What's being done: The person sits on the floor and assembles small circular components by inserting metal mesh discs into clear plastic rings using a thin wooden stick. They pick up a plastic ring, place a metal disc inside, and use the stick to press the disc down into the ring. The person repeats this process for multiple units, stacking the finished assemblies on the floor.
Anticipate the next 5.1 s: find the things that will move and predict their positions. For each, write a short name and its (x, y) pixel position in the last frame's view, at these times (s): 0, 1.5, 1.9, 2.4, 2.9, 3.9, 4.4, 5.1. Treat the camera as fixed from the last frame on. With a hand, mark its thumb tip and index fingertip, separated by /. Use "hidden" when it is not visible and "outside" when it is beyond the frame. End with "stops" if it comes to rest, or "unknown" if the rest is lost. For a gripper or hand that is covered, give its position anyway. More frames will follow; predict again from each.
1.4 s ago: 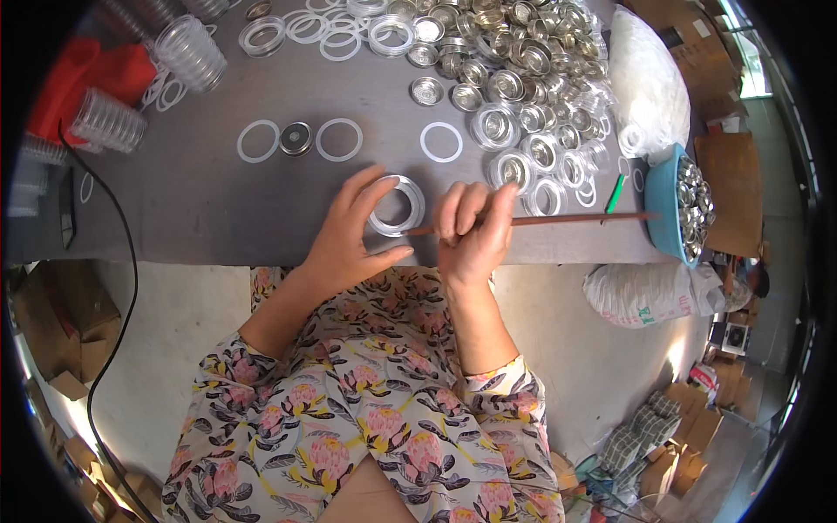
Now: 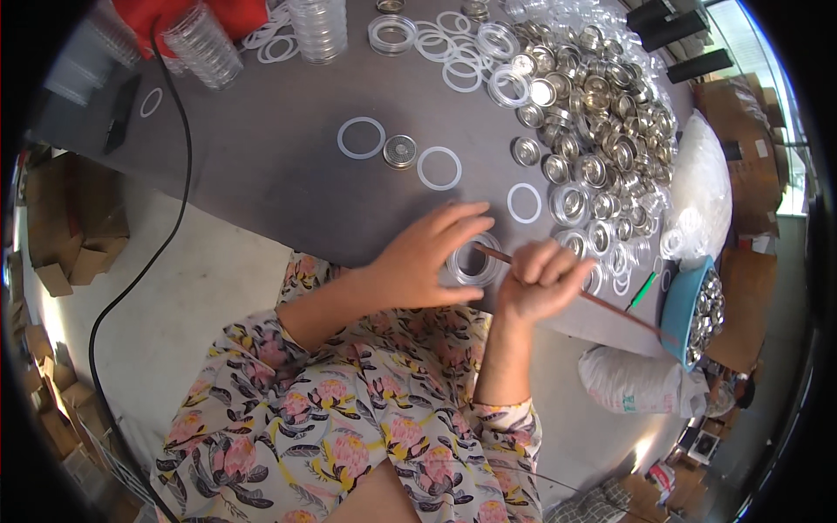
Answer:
thin brown wooden stick: (573, 290) (575, 270) (585, 331) (587, 295) (576, 282) (612, 328) (604, 320) (606, 333)
clear plastic lid ring: (391, 33) (472, 255) (475, 252) (476, 255) (477, 254) (482, 257) stops
left hand: (473, 279)/(490, 218) (476, 288)/(484, 220) (479, 286)/(486, 215) (461, 280)/(465, 265) (473, 283)/(486, 222) (473, 287)/(472, 274) (477, 282)/(470, 270) (469, 281)/(470, 267)
right hand: (600, 265)/(549, 286) (580, 234)/(530, 263) (599, 294)/(544, 309) (589, 253)/(539, 283) (580, 245)/(531, 281) (630, 295)/(574, 315) (616, 287)/(565, 314) (621, 302)/(569, 323)

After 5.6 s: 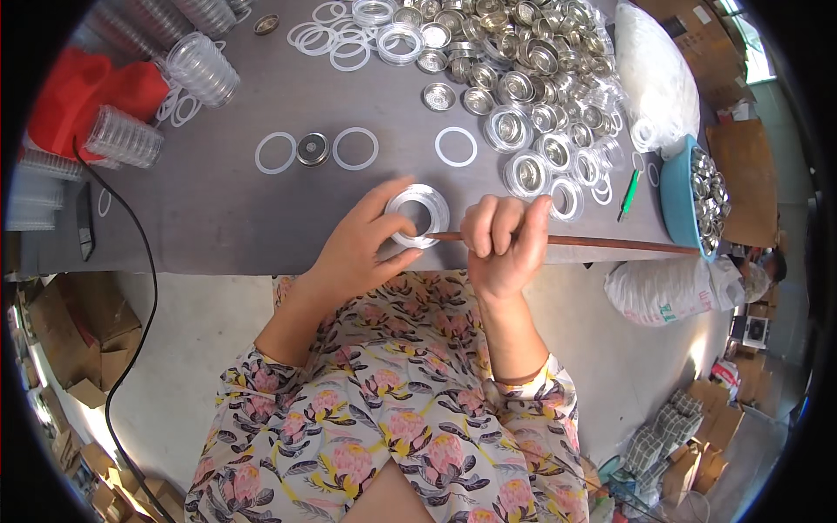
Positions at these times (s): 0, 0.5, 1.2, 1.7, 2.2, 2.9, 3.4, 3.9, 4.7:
thin brown wooden stick: (560, 241) (551, 254) (530, 215) (526, 191) (529, 149) (536, 193) (472, 211) (418, 227) (526, 254)
clear plastic lid ring: hidden hidden hidden hidden hidden hidden (414, 227) (342, 212) (188, 48)
clear plastic lid ring: (416, 216) (416, 218) (422, 214) (423, 214) (424, 216) (425, 211) (416, 221) (355, 207) (180, 39)
left hand: (413, 253)/(407, 234) (408, 254)/(404, 228) (431, 251)/(415, 183) (434, 251)/(419, 186) (434, 251)/(418, 182) (434, 246)/(415, 180) (423, 261)/(405, 192) (328, 214)/(345, 188) (195, 50)/(181, 12)
right hand: (551, 196)/(507, 252) (519, 199)/(475, 243) (507, 175)/(474, 224) (485, 153)/(463, 214) (483, 114)/(464, 177) (505, 152)/(485, 214) (419, 248)/(408, 237) (366, 247)/(356, 222) (519, 226)/(478, 201)

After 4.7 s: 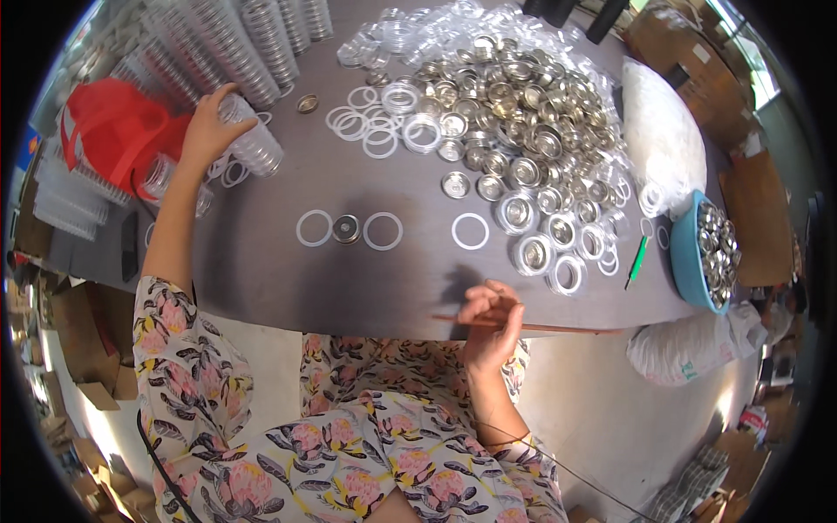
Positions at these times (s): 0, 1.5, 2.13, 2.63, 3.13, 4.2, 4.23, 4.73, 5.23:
thin brown wooden stick: (526, 327) (563, 328) (542, 280) (536, 277) (523, 267) (555, 312) (591, 308) (577, 305) (597, 318)
clear plastic lid ring: (421, 133) (442, 305) (438, 303) (437, 303) (429, 277) (454, 272) stops
clear plastic lid ring: (532, 254) (532, 254) (532, 254) (532, 254) (532, 251) (491, 288) (489, 293) (487, 302) (491, 305)
metal mesh disc: (532, 254) (532, 254) (532, 254) (532, 254) (532, 251) (490, 289) (488, 294) (485, 302) (490, 306)
left hand: (247, 121)/(234, 82) (429, 335)/(436, 305) (445, 332)/(432, 275) (447, 331)/(432, 274) (439, 301)/(426, 253) (484, 312)/(492, 260) (482, 316)/(491, 265) (479, 328)/(489, 279) (477, 334)/(490, 281)
right hand: (520, 302)/(485, 281) (564, 296)/(521, 328) (500, 256)/(484, 303) (499, 256)/(483, 303) (524, 269)/(533, 259) (555, 277)/(538, 308) (568, 283)/(548, 316) (547, 289)/(525, 327) (572, 295)/(547, 329)

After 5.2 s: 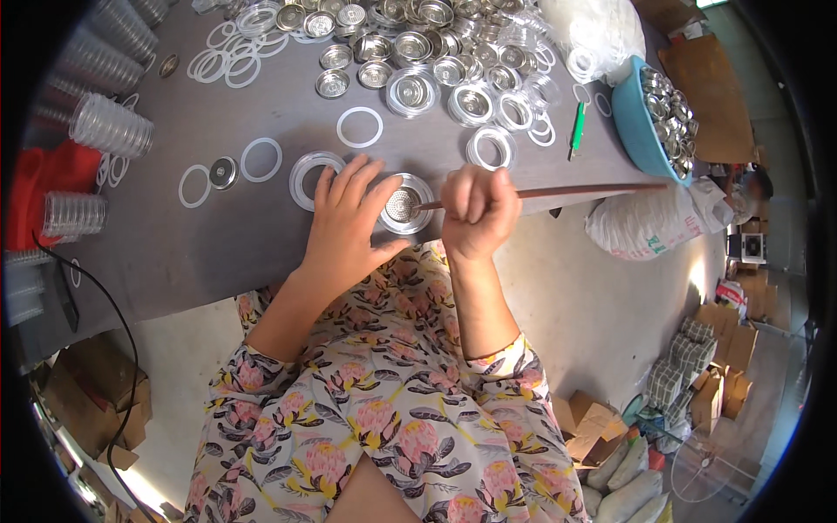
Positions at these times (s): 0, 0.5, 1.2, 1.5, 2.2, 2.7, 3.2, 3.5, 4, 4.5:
thin brown wooden stick: (539, 192) (509, 151) (543, 179) (428, 161) (403, 124) (465, 117) (447, 158) (435, 134) (414, 143) (411, 153)
clear plastic lid ring: (404, 204) (401, 203) (400, 190) (411, 170) (407, 139) (414, 139) (403, 160) (402, 147) (354, 83) (371, 201)
metal mesh disc: (403, 205) (400, 203) (402, 193) (417, 173) (407, 139) (414, 140) (406, 165) (412, 157) (381, 116) (372, 105)
white silicone gasket: hidden hidden (400, 188) (387, 161) (297, 152) (367, 205) (350, 129) (369, 121) (334, 77) (338, 185)
left hand: (401, 242)/(395, 176) (406, 235)/(391, 166) (396, 222)/(399, 207) (380, 170)/(387, 164) (299, 157)/(307, 147) (374, 232)/(376, 224) (382, 154)/(373, 130) (398, 127)/(393, 123) (370, 86)/(345, 66) (357, 194)/(351, 172)
right hand: (499, 169)/(477, 217) (446, 139)/(434, 191) (519, 154)/(489, 186) (392, 199)/(436, 140) (404, 160)/(427, 121) (434, 127)/(433, 137) (441, 137)/(432, 155) (429, 124)/(403, 137) (410, 112)/(394, 122) (394, 170)/(392, 167)

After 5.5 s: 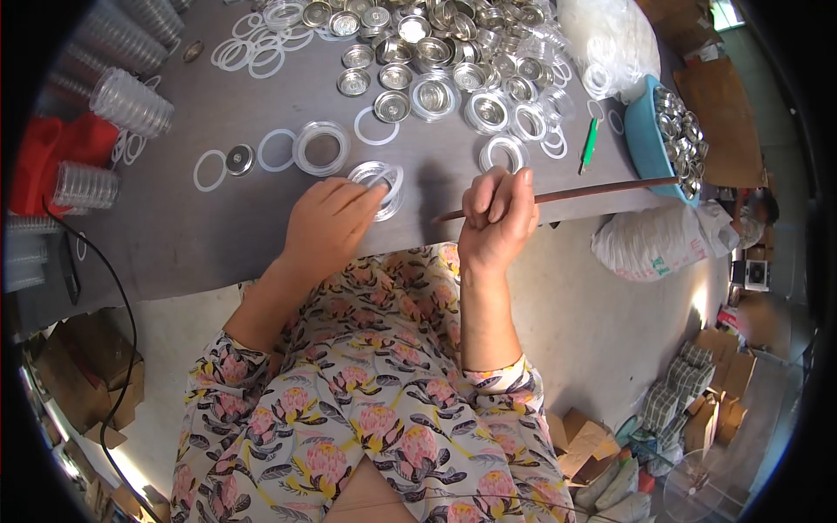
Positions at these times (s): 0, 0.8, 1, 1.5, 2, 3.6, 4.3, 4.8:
thin brown wooden stick: (556, 196) (544, 202) (508, 188) (494, 179) (490, 199) (508, 221) (496, 216) (520, 230)
clear plastic lid ring: (320, 148) (320, 148) (320, 148) (320, 148) (320, 148) (344, 164) (254, 130) (201, 114)
clear plastic lid ring: (375, 191) (378, 198) (378, 207) (377, 212) (381, 214) (344, 155) (210, 111) (197, 110)
white silicone gasket: (381, 183) (377, 197) (376, 206) (375, 211) (378, 211) (339, 155) (249, 124) (195, 109)
left hand: (372, 214)/(385, 192) (370, 234)/(373, 220) (377, 240)/(376, 213) (394, 241)/(358, 182) (395, 242)/(359, 183) (352, 188)/(336, 131) (232, 101)/(214, 62) (281, 32)/(283, 23)
right hand: (530, 169)/(501, 217) (534, 173)/(487, 221) (474, 163)/(452, 219) (421, 144)/(417, 200) (453, 166)/(441, 229) (520, 187)/(474, 235) (523, 187)/(473, 216) (545, 205)/(504, 231)

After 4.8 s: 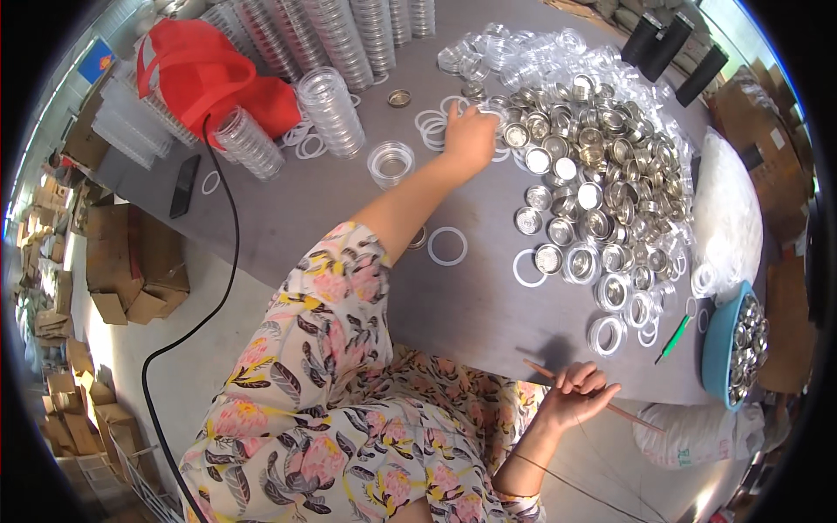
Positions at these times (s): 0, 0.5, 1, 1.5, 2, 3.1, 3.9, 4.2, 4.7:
thin brown wooden stick: (595, 397) (608, 403) (587, 376) (596, 355) (590, 356) (558, 386) (561, 370) (579, 394) (579, 375)
clear plastic lid ring: (487, 118) (501, 348) (503, 350) (500, 349) (501, 346) (396, 152) stops
clear lid ring with metal disc: (612, 292) (612, 292) (612, 292) (612, 292) (612, 292) (612, 292) (507, 306) (485, 326) (493, 336)
clear plastic lid ring: (605, 335) (605, 335) (605, 335) (605, 335) (605, 335) (605, 335) (551, 339) (563, 340) (556, 335)
left hand: (490, 135)/(494, 126) (475, 366)/(499, 354) (495, 374)/(510, 319) (497, 373)/(509, 316) (493, 371)/(511, 315) (569, 235)/(593, 214) (482, 320)/(498, 314) (467, 351)/(490, 316) (489, 361)/(497, 303)
right hand: (622, 385)/(584, 393) (637, 387)/(589, 403) (577, 340)/(535, 364) (573, 319)/(532, 351) (584, 322)/(540, 346) (563, 363)/(574, 356) (572, 338)/(582, 327) (598, 367)/(576, 338) (584, 344)/(538, 372)

